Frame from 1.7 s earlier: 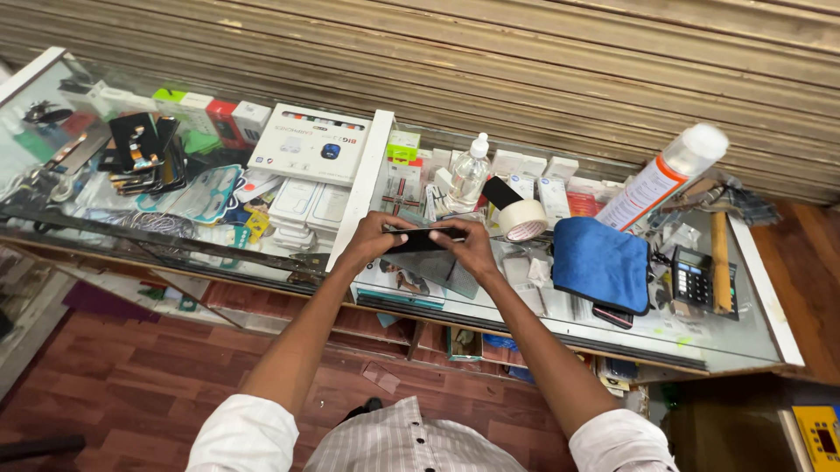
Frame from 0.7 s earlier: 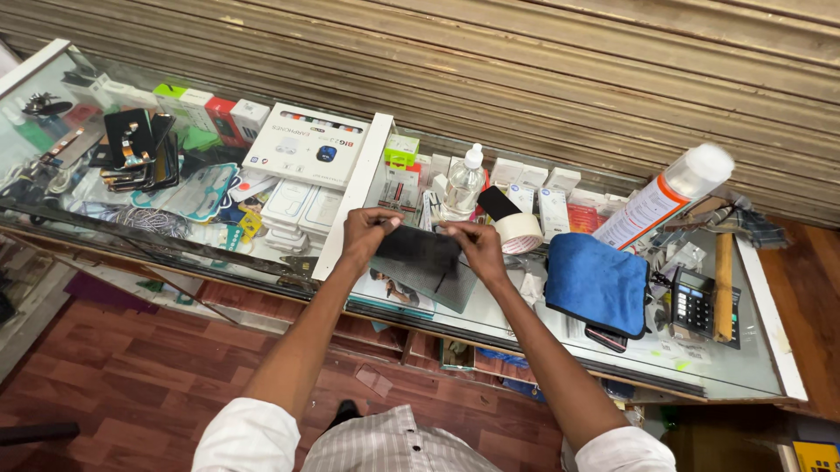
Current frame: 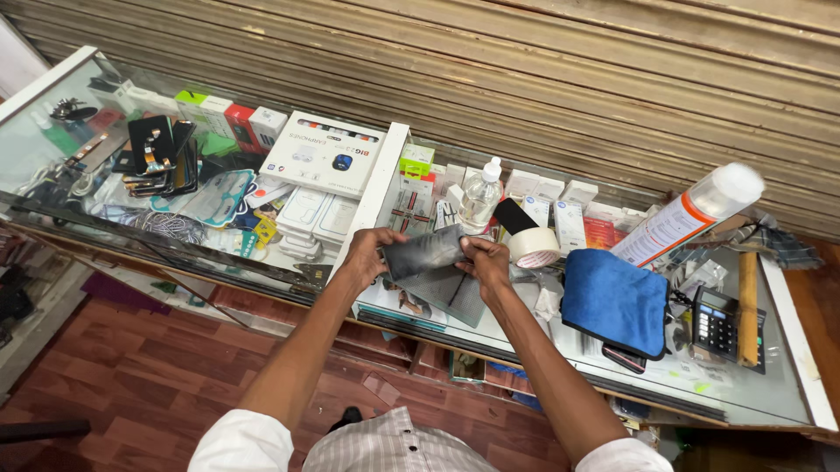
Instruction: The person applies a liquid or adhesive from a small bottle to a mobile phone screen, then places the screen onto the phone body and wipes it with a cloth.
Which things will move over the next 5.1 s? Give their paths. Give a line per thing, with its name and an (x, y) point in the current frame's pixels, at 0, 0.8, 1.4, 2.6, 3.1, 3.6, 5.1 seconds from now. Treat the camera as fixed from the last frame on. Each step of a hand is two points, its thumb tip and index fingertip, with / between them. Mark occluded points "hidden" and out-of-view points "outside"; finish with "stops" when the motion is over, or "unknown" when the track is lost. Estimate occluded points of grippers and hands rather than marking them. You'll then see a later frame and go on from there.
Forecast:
phone screen with green backing film: (424, 254) (426, 233) (415, 221) (423, 209) (423, 204) (424, 214) (409, 268)
left hand: (393, 235)/(402, 240) (415, 223)/(418, 218) (399, 207)/(406, 203) (395, 175)/(433, 187) (398, 179)/(438, 185) (401, 187)/(431, 197) (402, 233)/(411, 224)
right hand: (463, 241)/(459, 241) (456, 216)/(450, 215) (431, 227)/(431, 226) (445, 227)/(439, 226) (451, 237)/(447, 235) (450, 226)/(448, 225) (455, 250)/(456, 245)

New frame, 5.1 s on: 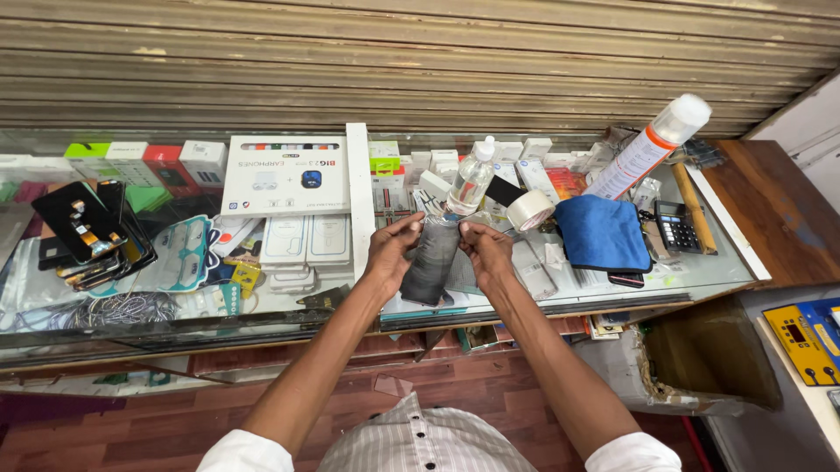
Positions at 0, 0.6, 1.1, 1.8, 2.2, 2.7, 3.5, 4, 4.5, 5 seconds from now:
phone screen with green backing film: (430, 260) (438, 237) (468, 275) (452, 258) (516, 267) (537, 262) (529, 262) (526, 263) (518, 263) (518, 260)
blue microfiber cloth: (602, 233) (602, 233) (602, 233) (602, 233) (602, 233) (602, 208) (605, 237) (591, 253) (567, 252) (557, 248)
left hand: (419, 228)/(423, 217) (453, 268)/(462, 260) (442, 286)/(447, 244) (434, 284)/(433, 244) (497, 292)/(490, 253) (516, 283)/(517, 239) (504, 287)/(508, 246) (503, 286)/(509, 252) (502, 284)/(497, 253) (507, 279)/(492, 245)
right hand: (463, 228)/(461, 223) (473, 235)/(470, 235) (493, 274)/(502, 261) (484, 244)/(476, 233) (537, 244)/(537, 240) (659, 211)/(652, 181) (588, 250)/(581, 227) (552, 252)/(552, 237) (525, 250)/(528, 230) (510, 245)/(516, 228)

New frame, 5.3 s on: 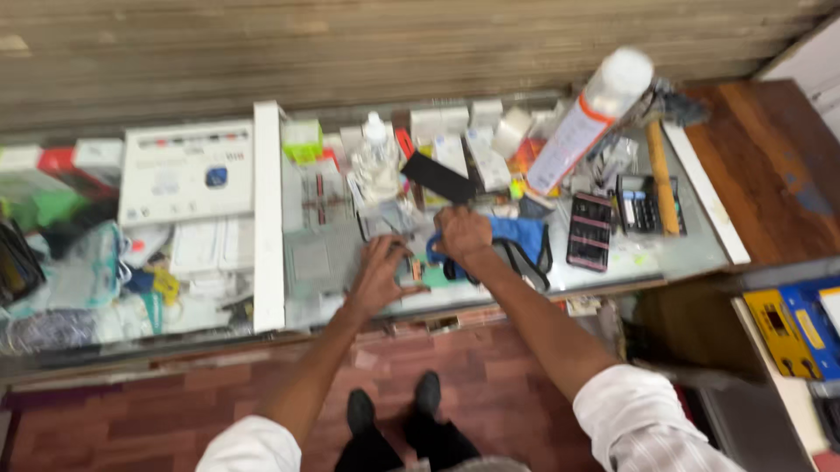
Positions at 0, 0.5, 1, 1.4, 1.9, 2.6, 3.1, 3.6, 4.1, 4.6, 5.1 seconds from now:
phone screen with green backing film: (432, 273) (416, 279) (431, 267) (449, 261) (449, 262) (461, 254) (441, 261) (449, 261) (440, 266) stops
blue microfiber cloth: (507, 245) (486, 242) (505, 238) (542, 244) (561, 275) (488, 291) (520, 295) (515, 254) (536, 262) stops
left hand: (426, 294)/(409, 254) (430, 297)/(404, 245) (422, 285)/(412, 246) (421, 287)/(414, 251) (423, 286)/(418, 251) (401, 271)/(418, 248) (417, 280)/(415, 248) (436, 285)/(426, 232) (425, 293)/(428, 227) (423, 294)/(420, 249) (425, 293)/(417, 242)
right hand: (430, 244)/(439, 217) (413, 228)/(414, 220) (432, 242)/(440, 213) (477, 235)/(491, 213) (492, 262)/(500, 251) (419, 280)/(425, 266) (463, 272)/(475, 258) (506, 229)/(515, 221) (446, 291)/(443, 243) stops

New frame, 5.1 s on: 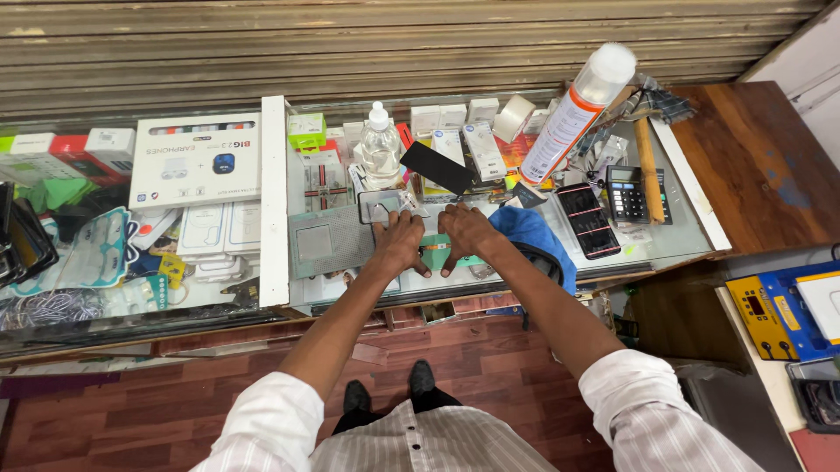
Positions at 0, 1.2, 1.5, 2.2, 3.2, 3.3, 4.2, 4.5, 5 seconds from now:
phone screen with green backing film: (437, 250) (431, 262) (466, 249) (436, 227) stops
small wire spool with blue label: hidden hidden hidden hidden hidden hidden outside outside (558, 219)
left hand: (427, 280)/(417, 231) (395, 262)/(397, 233) (397, 269)/(398, 260) (602, 267)/(606, 263) outside outside outside outside (577, 219)/(565, 198)
right hand: (448, 276)/(446, 233) (421, 270)/(410, 241) (414, 272)/(416, 262) (603, 288)/(609, 273) outside outside outside outside/(836, 305) (694, 231)/(678, 231)

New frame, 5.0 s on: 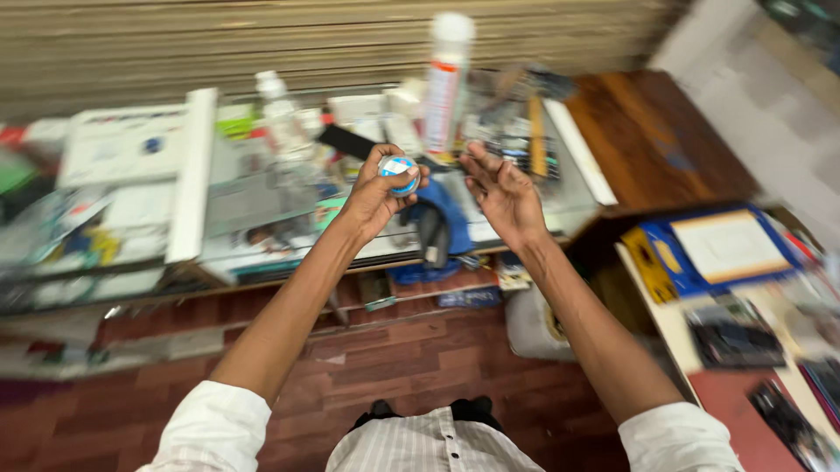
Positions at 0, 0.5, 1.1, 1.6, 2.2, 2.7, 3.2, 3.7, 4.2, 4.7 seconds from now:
small wire spool with blue label: (398, 174) (244, 254) (256, 232) (253, 237) hidden hidden hidden hidden hidden (295, 252)
left hand: (412, 171)/(402, 154) (239, 232)/(244, 231) (249, 213)/(243, 208) (255, 232)/(256, 219) (256, 225)/(261, 208) (264, 227)/(266, 237) (269, 235)/(265, 242) (284, 263)/(278, 257) (295, 253)/(283, 239) (295, 245)/(285, 238)
right hand: (502, 167)/(491, 170) (265, 151)/(266, 166) (276, 187)/(273, 187) (285, 197)/(283, 192) (294, 195)/(297, 187) (297, 196)/(302, 190) (295, 197)/(300, 191) (296, 196)/(303, 183) (297, 196)/(302, 185) (302, 193)/(307, 179)

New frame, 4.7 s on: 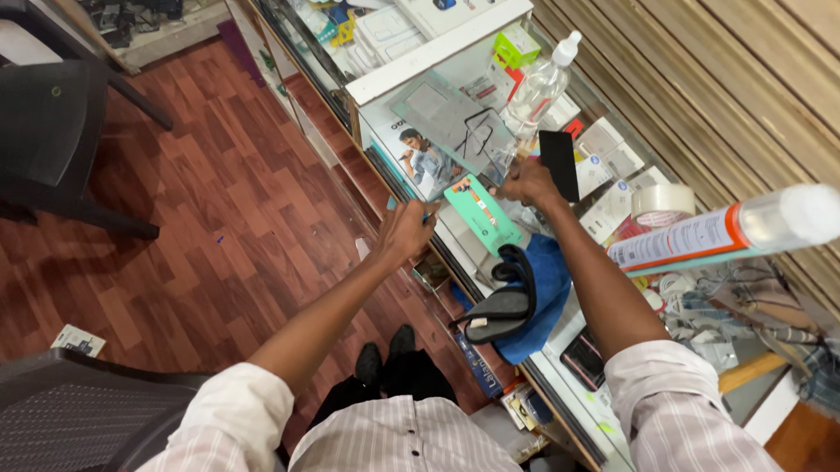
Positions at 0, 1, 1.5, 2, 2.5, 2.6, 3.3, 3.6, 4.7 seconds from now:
small wire spool with blue label: (425, 219) (439, 240) (424, 254) (411, 268) (452, 166) (478, 149) (466, 141) stops
left hand: (429, 219)/(435, 204) (447, 240)/(445, 230) (439, 268)/(432, 270) (424, 261)/(421, 249) (457, 168)/(444, 141) (479, 155)/(469, 122) (464, 194)/(455, 162) (468, 191)/(452, 166) (467, 181)/(459, 174)
right hand: (493, 192)/(511, 191) (495, 196)/(508, 193) (498, 198)/(509, 195) (507, 196)/(516, 196) (553, 231)/(557, 228) (555, 230)/(544, 220) (483, 196)/(481, 179) (483, 195)/(483, 181) (474, 189)/(471, 178)

